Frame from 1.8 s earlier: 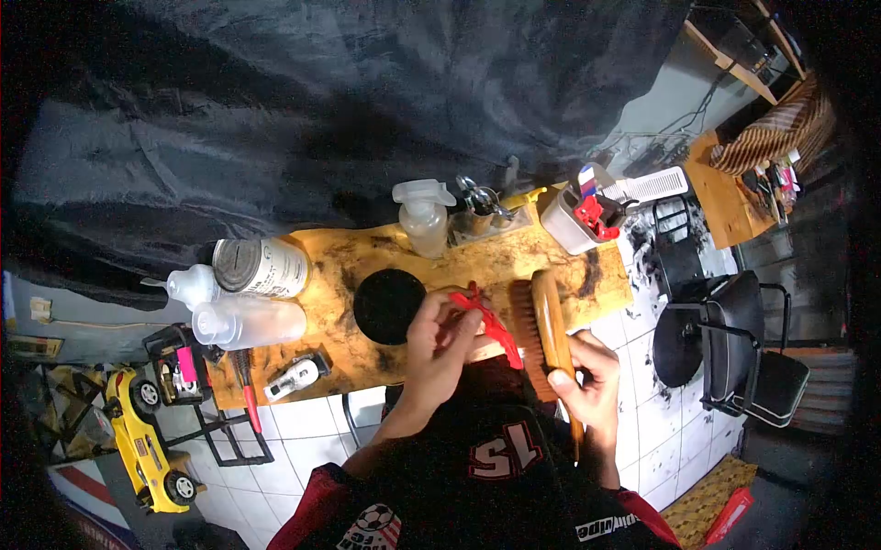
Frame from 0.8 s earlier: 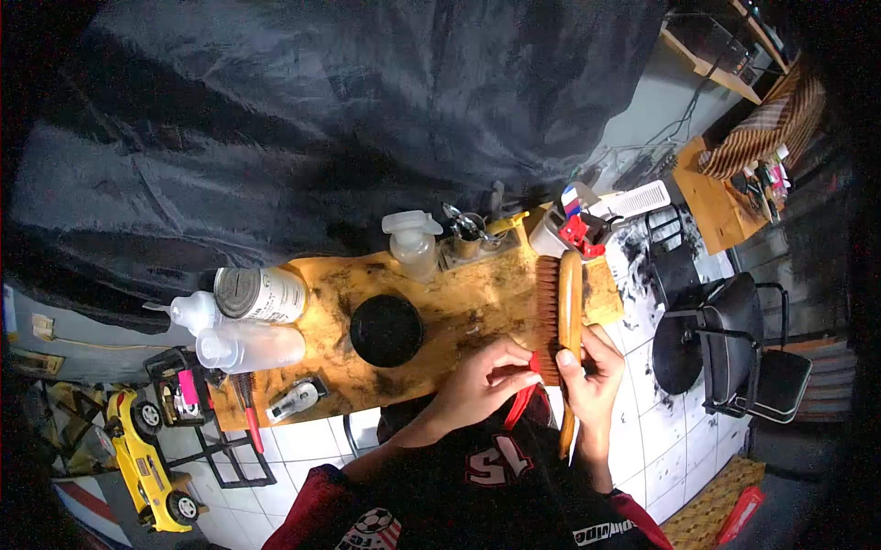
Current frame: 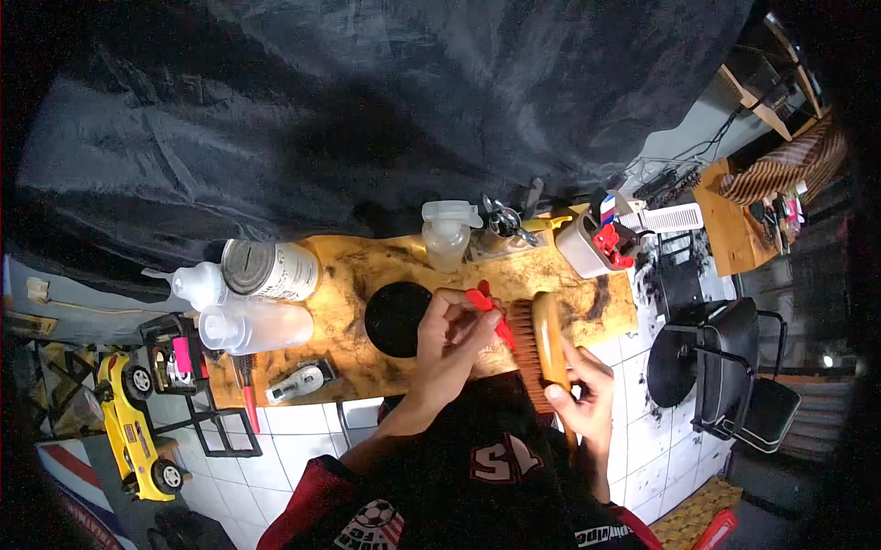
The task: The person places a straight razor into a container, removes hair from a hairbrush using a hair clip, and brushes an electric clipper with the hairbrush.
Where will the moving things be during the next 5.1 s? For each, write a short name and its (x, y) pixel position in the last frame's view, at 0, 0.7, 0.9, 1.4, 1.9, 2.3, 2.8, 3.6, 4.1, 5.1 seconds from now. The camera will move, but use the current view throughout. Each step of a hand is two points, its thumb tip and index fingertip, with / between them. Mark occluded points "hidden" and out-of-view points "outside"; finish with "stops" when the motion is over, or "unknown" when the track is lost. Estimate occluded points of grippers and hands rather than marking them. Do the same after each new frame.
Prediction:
wooden bristle brush: (545, 349) (543, 334) (583, 305) (559, 321) (553, 334) (547, 343) (555, 332) (553, 334) (599, 314) (556, 327)
red hair clip: (493, 315) (506, 326) (543, 371) (543, 392) (531, 361) (501, 313) (504, 316) (524, 341) (522, 320) hidden
left hand: (500, 322)/(487, 307) (508, 336)/(503, 318) (540, 367)/(540, 347) (539, 361)/(547, 340) (533, 357)/(537, 338) (498, 309)/(501, 303) (498, 312)/(505, 303) (524, 341)/(515, 306) (519, 340)/(525, 303) (531, 367)/(537, 347)
right hand: (545, 387)/(562, 332) (536, 374)/(560, 318) (571, 341)/(601, 296) (555, 355)/(576, 306) (554, 362)/(569, 314) (548, 377)/(562, 326) (557, 364)/(575, 315) (549, 366)/(571, 316) (601, 345)/(591, 320) (564, 349)/(568, 319)

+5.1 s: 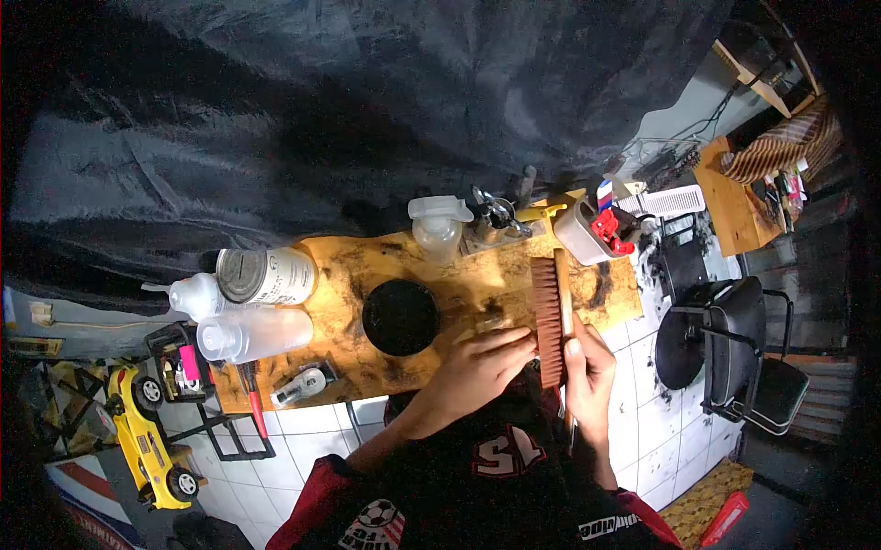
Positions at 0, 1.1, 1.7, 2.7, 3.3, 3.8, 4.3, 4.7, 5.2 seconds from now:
wooden bristle brush: (556, 319) (563, 315) (555, 327) (555, 340) (549, 340) (554, 331) (567, 322) (574, 310) (566, 312)
red hair clip: hidden (553, 349) hidden (535, 348) (533, 358) (525, 343) (520, 340) (531, 367) (531, 374)
left hand: (532, 361)/(537, 340) (533, 354)/(543, 341) (532, 365)/(534, 360) (529, 359)/(528, 351) (523, 358)/(523, 360) (516, 352)/(524, 332) (518, 356)/(527, 319) (528, 380)/(538, 350) (520, 390)/(536, 366)
right hand: (565, 342)/(568, 310) (565, 347)/(574, 311) (562, 362)/(568, 320) (560, 378)/(565, 335) (552, 379)/(562, 336) (556, 370)/(569, 327) (565, 361)/(579, 320) (569, 348)/(587, 309) (562, 352)/(579, 310)

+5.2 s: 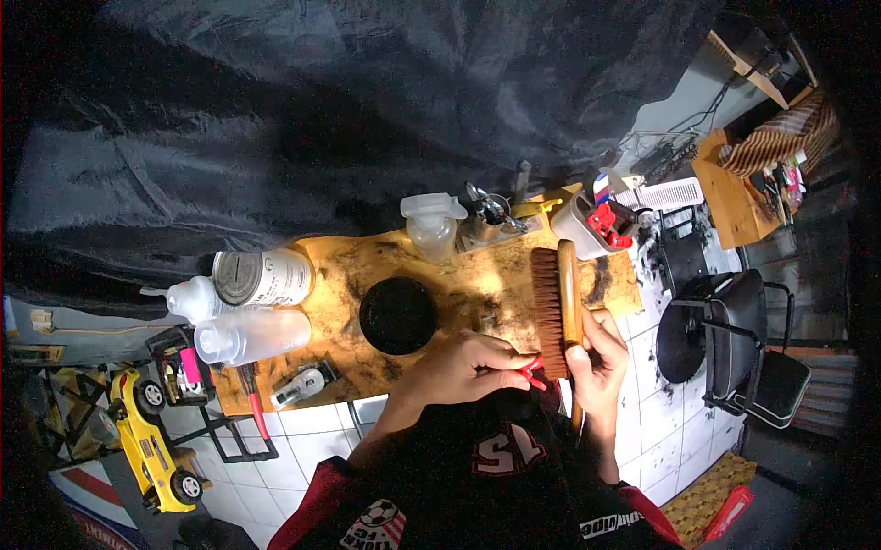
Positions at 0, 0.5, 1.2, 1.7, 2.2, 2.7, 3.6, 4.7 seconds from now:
wooden bristle brush: (563, 308) (550, 317) (588, 301) (581, 307) (524, 362) (524, 383) (510, 391) (520, 376)
red hair clip: (529, 371) (534, 387) (528, 362) (504, 313) (475, 292) (489, 315) (490, 313) (481, 304)
left hand: (518, 387)/(534, 363) (532, 389)/(532, 385) (527, 364)/(529, 368) (501, 315)/(510, 315) (461, 285)/(479, 276) (478, 302)/(491, 303) (484, 293)/(494, 295) (467, 291)/(487, 289)
right hand: (560, 348)/(577, 306) (553, 358)/(563, 313) (595, 331)/(589, 306) (564, 349)/(586, 301) (531, 393)/(538, 349) (544, 409)/(544, 368) (540, 416)/(534, 379) (541, 407)/(541, 364)

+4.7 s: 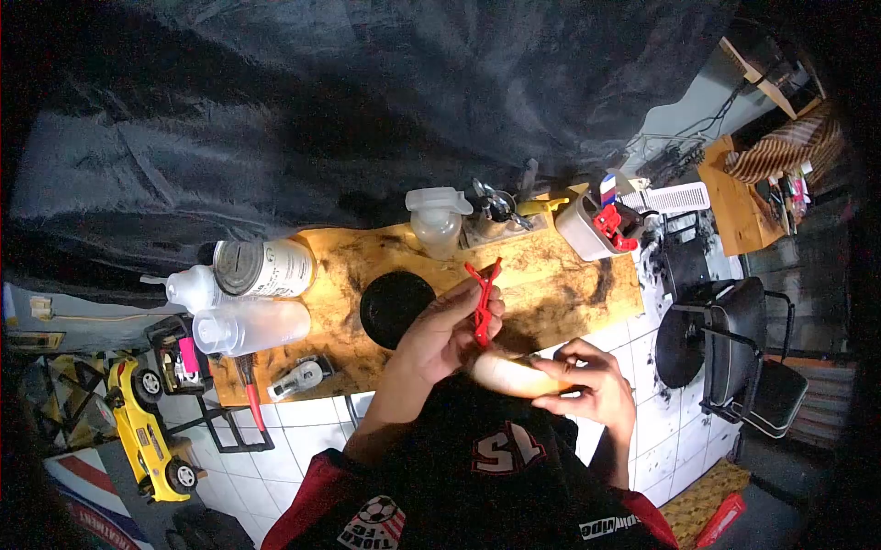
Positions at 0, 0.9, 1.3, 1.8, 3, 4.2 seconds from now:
wooden bristle brush: (520, 375) (548, 339) (556, 350) (520, 383) (553, 330) (555, 306)
red hair clip: (483, 301) (497, 331) (497, 332) (488, 316) (485, 350) (508, 366)
left hand: (470, 287)/(490, 287) (477, 313)/(508, 314) (500, 308)/(508, 297) (476, 286)/(504, 285) (494, 304)/(507, 299) (523, 382)/(519, 363)
right hand: (540, 408)/(541, 364) (557, 373)/(573, 325) (562, 387)/(571, 342) (541, 411)/(541, 368) (556, 375)/(569, 331) (562, 343)/(568, 324)

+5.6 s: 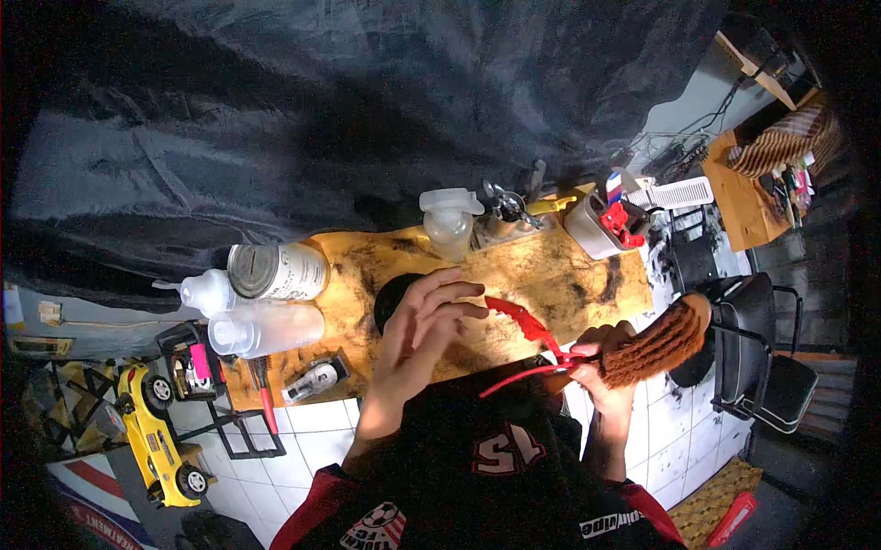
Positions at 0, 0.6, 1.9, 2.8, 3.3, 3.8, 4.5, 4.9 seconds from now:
wooden bristle brush: (650, 346) (651, 318) (647, 330) (694, 312) (693, 279) (690, 281) (449, 357) (362, 375)
red hair clip: (534, 344) (545, 335) (534, 344) (598, 302) (640, 231) (647, 215) hidden hidden
left hand: (447, 321)/(455, 271) (515, 349)/(515, 329) (473, 328)/(490, 308) (594, 312)/(597, 294) (634, 242)/(638, 220) (640, 249)/(642, 216) (382, 376)/(375, 365) (322, 400)/(297, 369)
right hand: (561, 372)/(579, 351) (589, 361)/(588, 334) (575, 368)/(584, 327) (651, 336)/(667, 299) (666, 303)/(667, 287) (647, 318)/(654, 290) (443, 403)/(451, 360) (354, 414)/(366, 381)

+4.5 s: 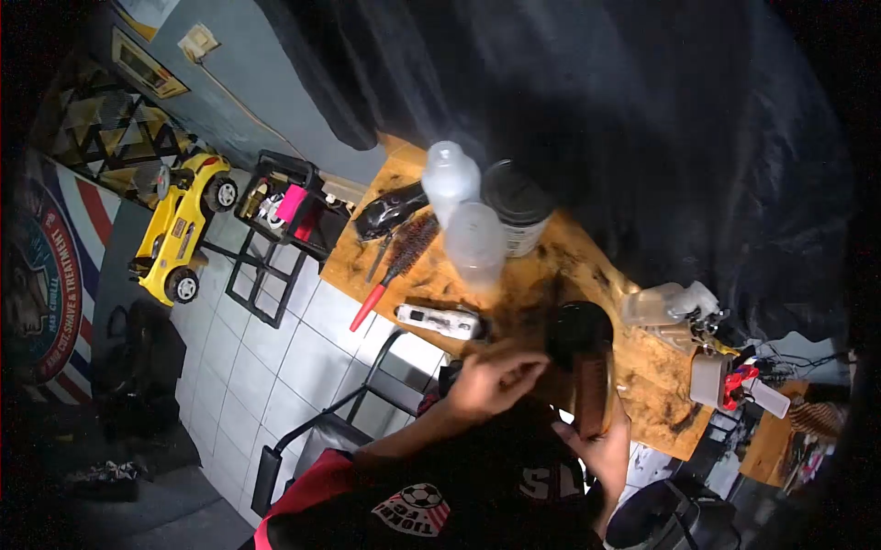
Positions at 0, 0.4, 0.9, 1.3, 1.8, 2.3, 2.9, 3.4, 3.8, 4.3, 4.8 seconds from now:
wooden bristle brush: (593, 393) (527, 358) (562, 398) (635, 468) (708, 482) (689, 454) (671, 408) (624, 428) (657, 430) (682, 413) (630, 424)
white electric hair clipper: (440, 322) (453, 325) (479, 357) (577, 433) (655, 428) (659, 416) (614, 409) (618, 400) (624, 399) (621, 401) (623, 391)
left hand: (535, 370)/(541, 357) (438, 342)/(443, 300) (459, 360)/(472, 334) (563, 438)/(590, 410) (655, 434)/(661, 418) (662, 393)/(677, 415) (628, 387)/(636, 407) (629, 380)/(634, 400) (635, 372)/(641, 392) (637, 377)/(644, 397) (637, 383)/(640, 382)
right hand: (559, 424)/(590, 396) (488, 384)/(521, 364) (500, 407)/(545, 389) (573, 464)/(613, 439) (669, 471)/(696, 455) (669, 476)/(689, 448) (650, 439)/(665, 426) (620, 463)/(641, 435) (640, 469)/(668, 437) (661, 450)/(687, 432) (623, 467)/(643, 440)

